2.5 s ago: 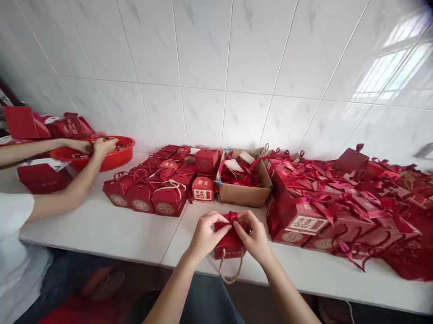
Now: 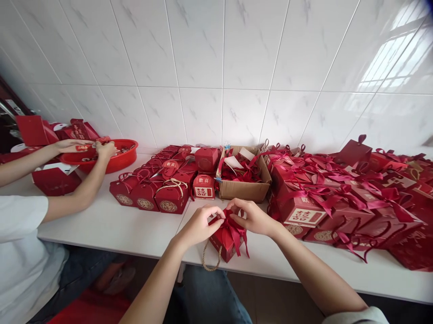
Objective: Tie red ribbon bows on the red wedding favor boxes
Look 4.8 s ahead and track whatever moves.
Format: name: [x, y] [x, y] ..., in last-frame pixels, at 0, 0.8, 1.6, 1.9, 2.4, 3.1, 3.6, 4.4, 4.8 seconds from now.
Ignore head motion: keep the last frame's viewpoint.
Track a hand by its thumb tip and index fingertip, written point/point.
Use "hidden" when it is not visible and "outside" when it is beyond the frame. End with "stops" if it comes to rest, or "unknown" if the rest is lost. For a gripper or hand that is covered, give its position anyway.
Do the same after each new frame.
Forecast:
left hand: [221, 220]/[225, 221] [219, 218]/[223, 220] [223, 221]/[222, 226] [225, 224]/[220, 226] [226, 221]/[219, 225] [228, 222]/[217, 226] [230, 224]/[215, 227] [229, 219]/[215, 231] [231, 225]/[214, 231]
right hand: [233, 216]/[227, 213] [243, 225]/[224, 227] [236, 225]/[227, 232] [236, 231]/[223, 237] [237, 232]/[224, 238] [241, 228]/[225, 239] [234, 222]/[240, 218] [234, 218]/[242, 217] [235, 218]/[248, 215]

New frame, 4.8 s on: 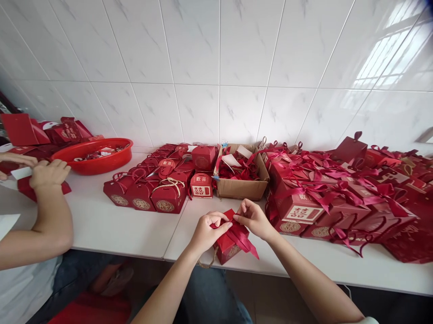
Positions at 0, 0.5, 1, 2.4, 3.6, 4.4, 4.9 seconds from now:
left hand: [230, 224]/[212, 230] [231, 230]/[214, 234] [220, 220]/[218, 216] [204, 252]/[200, 268] [221, 224]/[225, 220] [228, 226]/[229, 228] [193, 223]/[195, 219]
right hand: [233, 217]/[246, 213] [235, 218]/[245, 212] [236, 212]/[236, 213] [229, 228]/[228, 230] [237, 220]/[241, 225] [240, 215]/[244, 221] [255, 247]/[252, 232]

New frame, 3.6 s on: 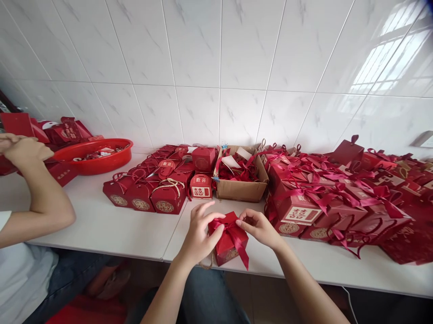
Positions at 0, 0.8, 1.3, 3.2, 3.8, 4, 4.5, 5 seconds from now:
red favor box with gold rope handle and ribbon bow: [228, 239] [228, 239] [228, 239] hidden [304, 157] stops
red favor box with rounded flaps: [204, 159] [204, 159] [204, 159] [204, 159] [204, 159] [204, 159] [205, 159] [202, 150]
left hand: [220, 225]/[225, 220] [228, 227]/[228, 229] [193, 224]/[194, 220] [195, 225]/[195, 215] [195, 230]/[196, 218] [195, 221]/[195, 212] [214, 156]/[197, 148] [205, 157]/[187, 136]
right hand: [237, 221]/[241, 226] [239, 216]/[243, 223] [254, 248]/[251, 233] unknown

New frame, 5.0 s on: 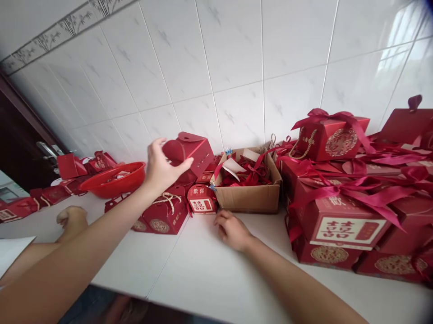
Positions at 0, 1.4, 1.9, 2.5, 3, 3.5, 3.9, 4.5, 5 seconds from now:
red favor box with rounded flaps: [188, 155] [197, 239] [197, 239] [197, 239] [197, 239] [197, 239] [197, 239] [197, 239] [203, 238]
long red satin ribbon: hidden [231, 182] [233, 201] [237, 242] [229, 249] [225, 251] [226, 251] [226, 249] [230, 251]
left hand: [191, 163]/[167, 142] [183, 264]/[176, 249] [184, 265]/[177, 250] [184, 267]/[178, 251] [184, 268]/[178, 252] [185, 267]/[178, 251] [184, 268]/[178, 252] [179, 264]/[177, 258] [198, 239]/[196, 234]
right hand: [222, 231]/[212, 228] [228, 179]/[226, 179] unknown

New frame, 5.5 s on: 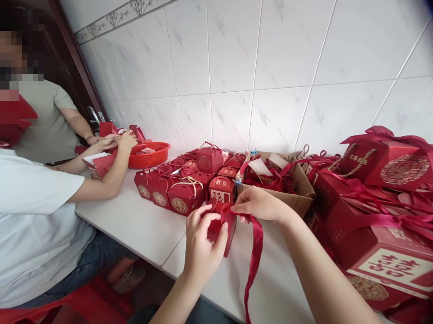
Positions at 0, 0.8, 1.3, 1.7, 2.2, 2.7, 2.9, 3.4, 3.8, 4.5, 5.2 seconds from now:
red favor box with rounded flaps: [221, 227] [223, 228] [225, 230] [227, 238] [229, 240] [228, 242] [229, 241] [230, 238] [233, 240] [237, 243] [238, 241]
long red satin ribbon: [257, 243] [252, 245] [251, 244] [256, 246] [259, 245] [259, 245] [255, 243] [247, 212] [254, 233] [259, 239] [238, 228]
left hand: [222, 224]/[221, 220] [224, 226]/[224, 223] [226, 229]/[226, 225] [228, 236]/[232, 231] [230, 240]/[235, 235] [228, 240]/[234, 231] [228, 240]/[233, 236] [228, 239]/[232, 234] [211, 225]/[214, 212] [211, 229]/[204, 216] [183, 202]/[177, 202]
right hand: [234, 211]/[240, 220] [231, 214]/[238, 223] [236, 213]/[234, 206] [232, 220]/[232, 213] [238, 225]/[229, 223] [238, 224]/[232, 225] [241, 218]/[239, 222] [310, 170]/[313, 162] [271, 186]/[266, 173] [225, 226]/[213, 225] [266, 212]/[246, 203]

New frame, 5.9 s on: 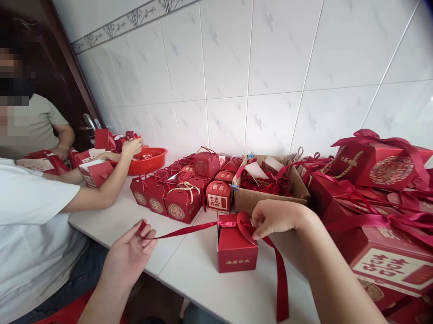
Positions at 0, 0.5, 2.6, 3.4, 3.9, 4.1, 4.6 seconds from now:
red favor box with rounded flaps: [237, 244] [237, 243] [218, 210] [220, 201] [227, 203] stops
long red satin ribbon: [228, 223] [232, 222] [234, 180] [235, 183] [242, 184] [247, 186] [246, 182]
left hand: [148, 228]/[142, 227] [154, 224]/[152, 221] [215, 134]/[209, 129] [228, 139]/[227, 149] [210, 132]/[221, 140] [220, 141]/[222, 155] [221, 140]/[223, 153]
right hand: [258, 238]/[268, 234] [262, 209]/[259, 200] [234, 164]/[230, 170] [250, 154]/[244, 161] [263, 151]/[264, 163] [260, 154]/[264, 165] [267, 151]/[268, 161]

